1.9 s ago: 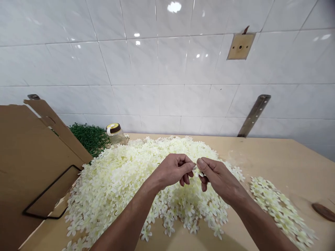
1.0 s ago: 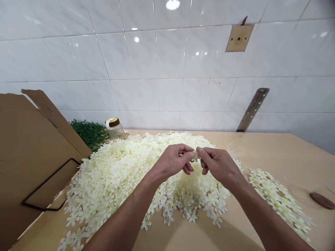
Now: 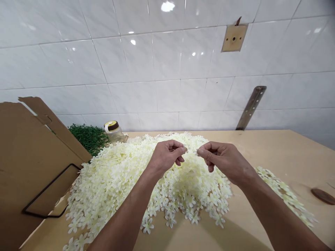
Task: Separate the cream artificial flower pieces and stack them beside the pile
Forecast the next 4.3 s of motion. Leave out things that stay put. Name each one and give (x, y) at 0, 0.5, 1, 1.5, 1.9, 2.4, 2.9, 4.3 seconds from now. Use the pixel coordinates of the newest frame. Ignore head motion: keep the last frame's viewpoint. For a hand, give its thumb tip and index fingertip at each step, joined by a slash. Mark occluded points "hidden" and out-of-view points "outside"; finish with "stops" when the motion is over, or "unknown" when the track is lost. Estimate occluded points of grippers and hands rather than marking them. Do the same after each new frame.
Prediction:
cream artificial flower piece: (192, 152) (191, 153) (193, 153) (195, 153) (198, 156) (191, 153) (190, 151) (194, 154)
left hand: (188, 150)/(185, 151) (189, 149)/(188, 154) (193, 153)/(191, 157) (196, 149)/(193, 156) (198, 150)/(195, 156) (190, 145)/(186, 149) (186, 142)/(184, 147) (197, 150)/(193, 155)
right hand: (198, 150)/(202, 158) (196, 155)/(194, 154) (195, 151)/(197, 159) (199, 147)/(204, 164) (197, 147)/(205, 165) (195, 156)/(199, 163) (197, 153)/(201, 161) (195, 152)/(203, 164)

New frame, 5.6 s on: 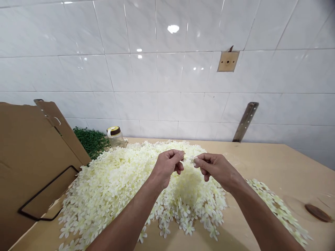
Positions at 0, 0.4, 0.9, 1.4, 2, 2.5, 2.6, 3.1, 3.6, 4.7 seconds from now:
left hand: (186, 153)/(183, 159) (187, 154)/(184, 160) (189, 158)/(188, 161) (189, 158)/(189, 162) (193, 158)/(191, 164) (188, 154)/(184, 162) (186, 153)/(182, 159) (183, 151)/(179, 158) (189, 157)/(187, 161) (187, 162)/(187, 166)
right hand: (193, 159)/(197, 168) (192, 162)/(191, 165) (191, 158)/(191, 168) (190, 162)/(193, 168) (191, 160)/(197, 172) (194, 158)/(197, 170) (195, 156)/(197, 169) (193, 158)/(195, 168) (191, 158)/(190, 168) (189, 163)/(193, 171)

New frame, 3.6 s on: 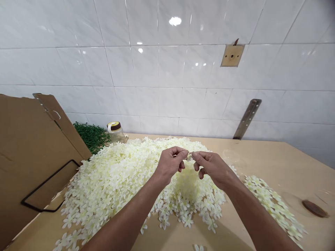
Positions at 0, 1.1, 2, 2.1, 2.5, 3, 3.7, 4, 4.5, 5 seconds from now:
left hand: (189, 152)/(188, 157) (188, 158)/(188, 162) (182, 151)/(180, 154) (183, 151)/(181, 155) (187, 152)/(184, 157) (190, 155)/(188, 160) (193, 155)/(188, 162) (190, 155)/(186, 160) (186, 152)/(183, 158) (181, 148)/(179, 154)
right hand: (192, 153)/(190, 163) (189, 158)/(193, 167) (191, 156)/(194, 166) (191, 156)/(194, 166) (192, 153)/(191, 161) (190, 156)/(196, 166) (191, 154)/(200, 168) (190, 155)/(196, 168) (189, 157)/(193, 167) (190, 156)/(196, 167)

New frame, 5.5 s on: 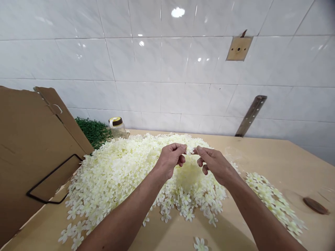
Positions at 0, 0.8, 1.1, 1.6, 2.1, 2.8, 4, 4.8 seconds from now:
cream artificial flower piece: (190, 151) (191, 156) (193, 158) (192, 152) stops
left hand: (189, 146)/(185, 151) (188, 148)/(186, 152) (181, 141)/(180, 147) (190, 149)/(188, 153) (191, 149)/(190, 155) (192, 148)/(188, 155) (191, 148)/(189, 154) (187, 150)/(186, 155)
right hand: (196, 148)/(193, 156) (193, 151)/(196, 163) (194, 150)/(194, 162) (194, 150)/(192, 158) (193, 152)/(199, 162) (195, 150)/(199, 163) (194, 151)/(197, 161) (195, 148)/(194, 161)

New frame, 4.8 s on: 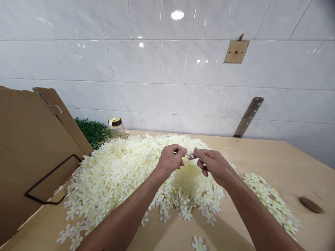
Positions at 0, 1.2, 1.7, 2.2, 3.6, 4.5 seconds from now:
cream artificial flower piece: (191, 155) (241, 145) (248, 146) (253, 144) (259, 178) (259, 176)
left hand: (186, 150)/(185, 155) (183, 161)/(182, 161) outside (234, 219)/(229, 221) outside outside
right hand: (194, 149)/(193, 161) (239, 144)/(240, 150) (246, 145)/(248, 153) (251, 143)/(253, 150) (257, 177)/(258, 177) (258, 175)/(259, 172)

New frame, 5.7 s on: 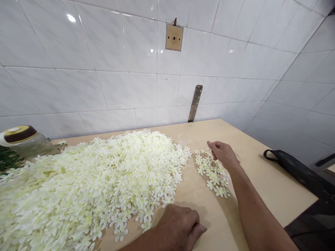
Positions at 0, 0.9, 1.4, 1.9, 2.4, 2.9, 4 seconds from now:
cream artificial flower piece: (208, 152) (201, 152) (197, 150) (196, 151) (199, 150) (196, 151) hidden
left hand: (202, 230)/(193, 232) (202, 231)/(193, 232) (203, 230)/(194, 232) (204, 232)/(194, 232) (204, 231)/(194, 231) (204, 231)/(194, 231) (167, 167)/(165, 175)
right hand: (209, 143)/(210, 150) (203, 151)/(203, 152) (198, 149)/(198, 149) (198, 151)/(196, 152) (200, 146)/(200, 147) (199, 149)/(197, 150) (174, 151)/(175, 154)

